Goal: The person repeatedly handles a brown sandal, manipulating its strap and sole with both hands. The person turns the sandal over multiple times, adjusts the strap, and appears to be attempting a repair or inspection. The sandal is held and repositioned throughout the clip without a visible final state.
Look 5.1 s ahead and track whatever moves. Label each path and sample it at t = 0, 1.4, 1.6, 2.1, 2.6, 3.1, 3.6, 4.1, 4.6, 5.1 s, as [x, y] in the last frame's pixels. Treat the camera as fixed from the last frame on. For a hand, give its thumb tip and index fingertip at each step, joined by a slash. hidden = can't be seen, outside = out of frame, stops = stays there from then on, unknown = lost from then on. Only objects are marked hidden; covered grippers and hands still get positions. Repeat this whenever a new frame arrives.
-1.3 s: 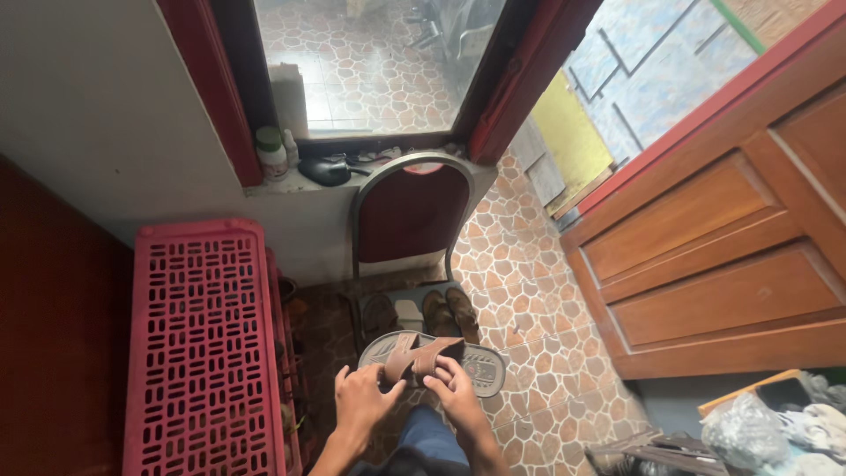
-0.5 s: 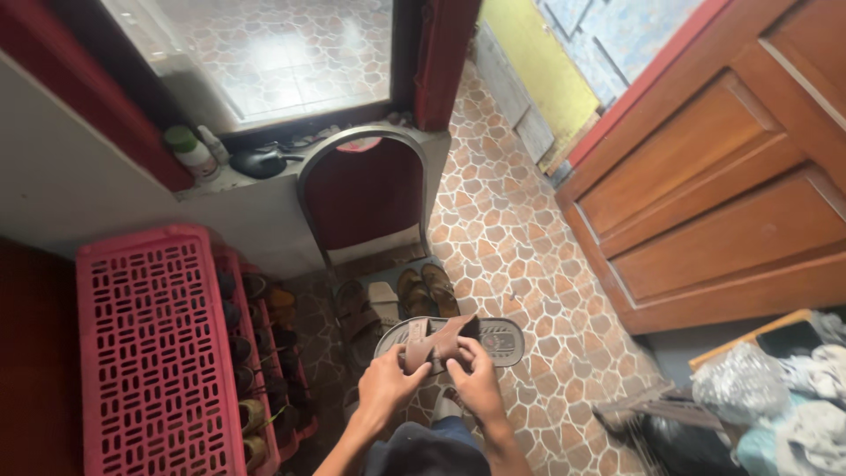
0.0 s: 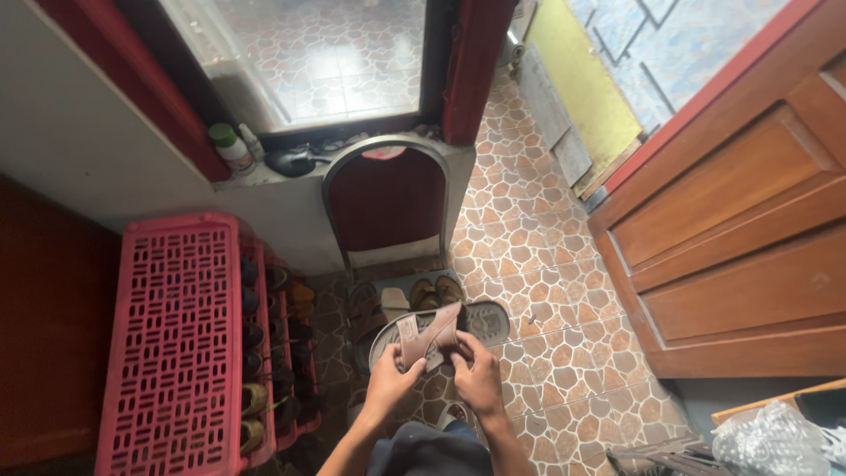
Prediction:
brown sandal with grey sole: [438, 335] [421, 334] [428, 337] [432, 346] [401, 337] [426, 328] [460, 346] [468, 341] [441, 346] [443, 355]
left hand: [423, 361]/[407, 348] [416, 357]/[397, 340] [417, 358]/[398, 340] [414, 358]/[395, 344] [396, 351]/[398, 323] [419, 334]/[429, 306] [414, 342]/[410, 314] [430, 374]/[429, 355] [413, 362]/[417, 328] [415, 376]/[424, 354]
right hand: [455, 354]/[454, 333] [433, 352]/[443, 336] [436, 351]/[445, 336] [430, 358]/[436, 339] [439, 380]/[446, 351] [434, 364]/[447, 326] [465, 369]/[474, 346] [477, 364]/[481, 352] [454, 369]/[458, 350] [452, 376]/[459, 350]

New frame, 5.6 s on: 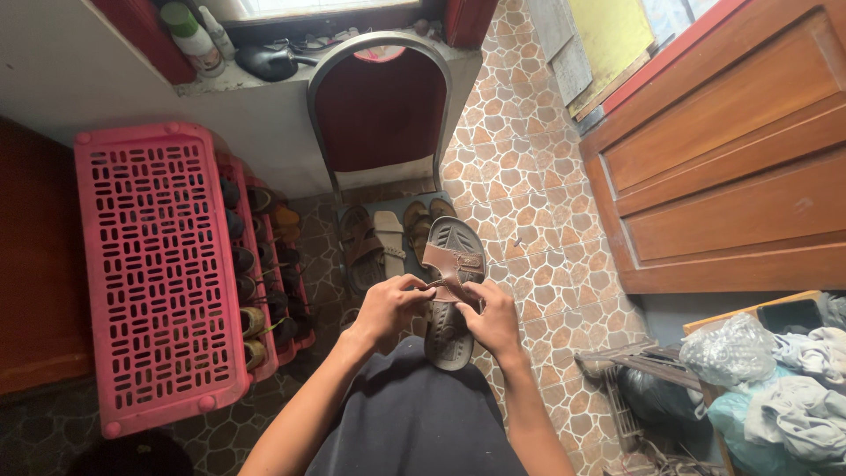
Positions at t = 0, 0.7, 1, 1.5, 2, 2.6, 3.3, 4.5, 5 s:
left hand: [421, 307]/[436, 289] [421, 307]/[443, 295] [425, 305]/[431, 276] [430, 302]/[427, 277] [432, 295]/[434, 273] stops

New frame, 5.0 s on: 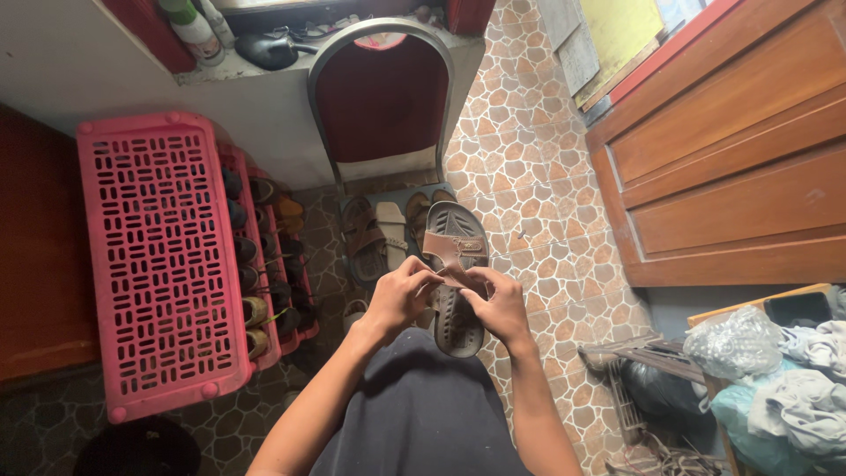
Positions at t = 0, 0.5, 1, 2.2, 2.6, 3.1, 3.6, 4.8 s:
brown sandal with grey sole: [457, 278] [457, 276] [462, 270] [449, 280] [455, 274] [447, 285] [447, 280] [477, 260]
left hand: [436, 287]/[439, 280] [438, 288]/[434, 265] [440, 285]/[436, 258] [435, 284]/[434, 269] [422, 278]/[416, 257] [423, 285]/[424, 251] [414, 276]/[420, 252] [444, 292]/[430, 245]
right hand: [463, 291]/[469, 272] [468, 286]/[468, 278] [472, 283]/[476, 277] [458, 284]/[461, 277] [463, 287]/[465, 272] [462, 300]/[459, 276] [466, 300]/[463, 273] [485, 275]/[492, 260]

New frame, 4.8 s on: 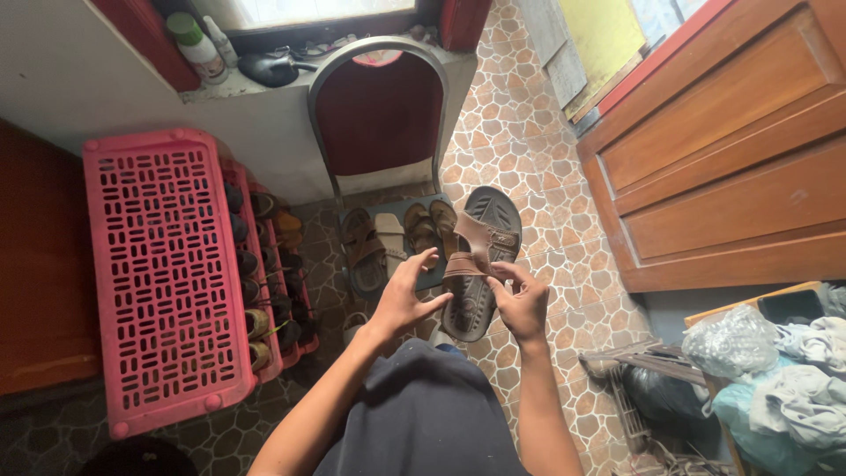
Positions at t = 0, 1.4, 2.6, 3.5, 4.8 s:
brown sandal with grey sole: [480, 263] [469, 286] [459, 275] [433, 288] [551, 302]
left hand: [448, 295]/[434, 249] [436, 290]/[423, 253] [452, 297]/[445, 281] [424, 296]/[427, 282] [523, 315]/[528, 286]
right hand: [488, 279]/[495, 263] [468, 290]/[482, 262] [465, 288]/[462, 284] [454, 300]/[461, 272] [559, 321]/[573, 313]

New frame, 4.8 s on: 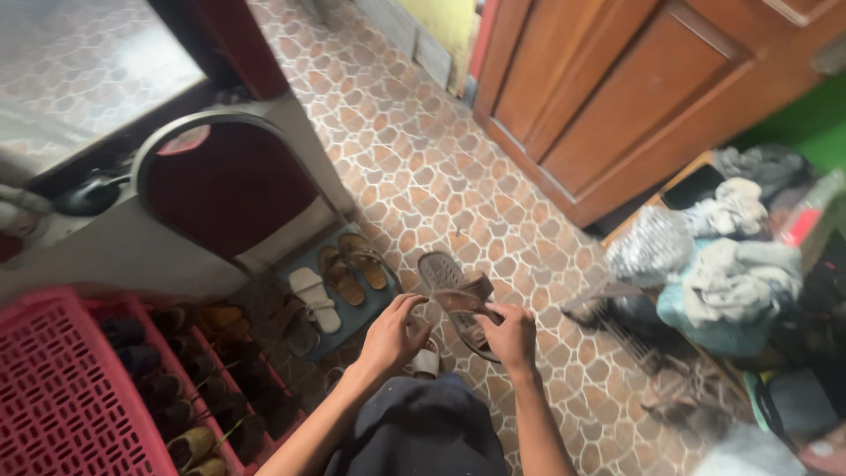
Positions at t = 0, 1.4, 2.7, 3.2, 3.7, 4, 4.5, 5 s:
brown sandal with grey sole: [463, 303] [426, 319] [375, 333] [349, 341] [325, 346] [327, 349] [316, 355] [332, 353]
left hand: [429, 331]/[424, 301] [420, 341]/[403, 309] [368, 352]/[366, 340] [333, 354]/[334, 336] [311, 347]/[309, 336] [308, 345]/[307, 335] [303, 344]/[299, 334] [317, 342]/[318, 327]
right hand: [476, 318]/[486, 304] [447, 327]/[446, 302] [397, 351]/[395, 297] [377, 344]/[354, 304] [362, 330]/[331, 312] [359, 324]/[335, 310] [345, 337]/[320, 318] [359, 330]/[339, 314]

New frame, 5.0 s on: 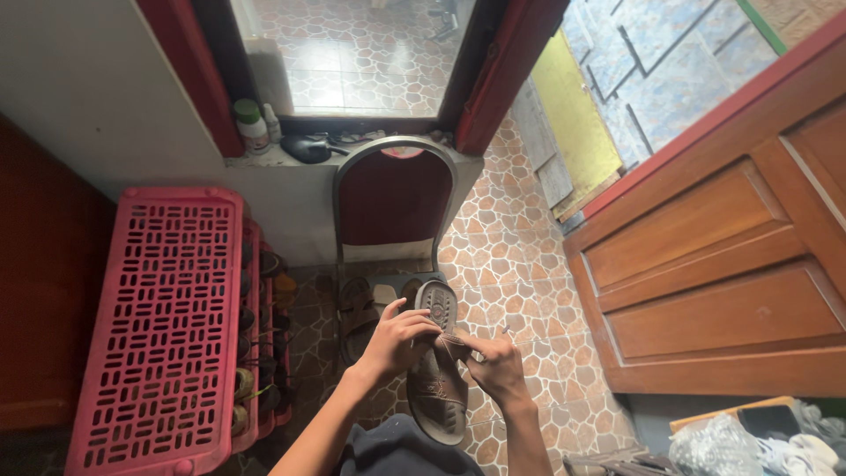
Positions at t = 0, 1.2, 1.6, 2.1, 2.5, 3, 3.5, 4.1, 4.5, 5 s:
brown sandal with grey sole: [435, 360] [455, 367] [450, 378] [452, 381] [453, 379] [455, 381] [461, 374] [463, 376] [456, 373] [435, 344]
left hand: [427, 343]/[437, 331] [447, 386]/[464, 338] [447, 406]/[462, 349] [457, 384]/[447, 354] [458, 386]/[445, 357] [453, 386]/[452, 349] [437, 372]/[453, 343] [445, 370]/[454, 346] [435, 368]/[448, 353] [425, 349]/[427, 345]
right hand: [465, 353]/[457, 330] [477, 363]/[472, 342] [472, 363]/[468, 344] [469, 364]/[465, 346] [470, 365]/[466, 348] [473, 364]/[470, 344] [476, 361]/[472, 342] [477, 360]/[474, 341] [474, 361]/[470, 341] [466, 349]/[468, 331]

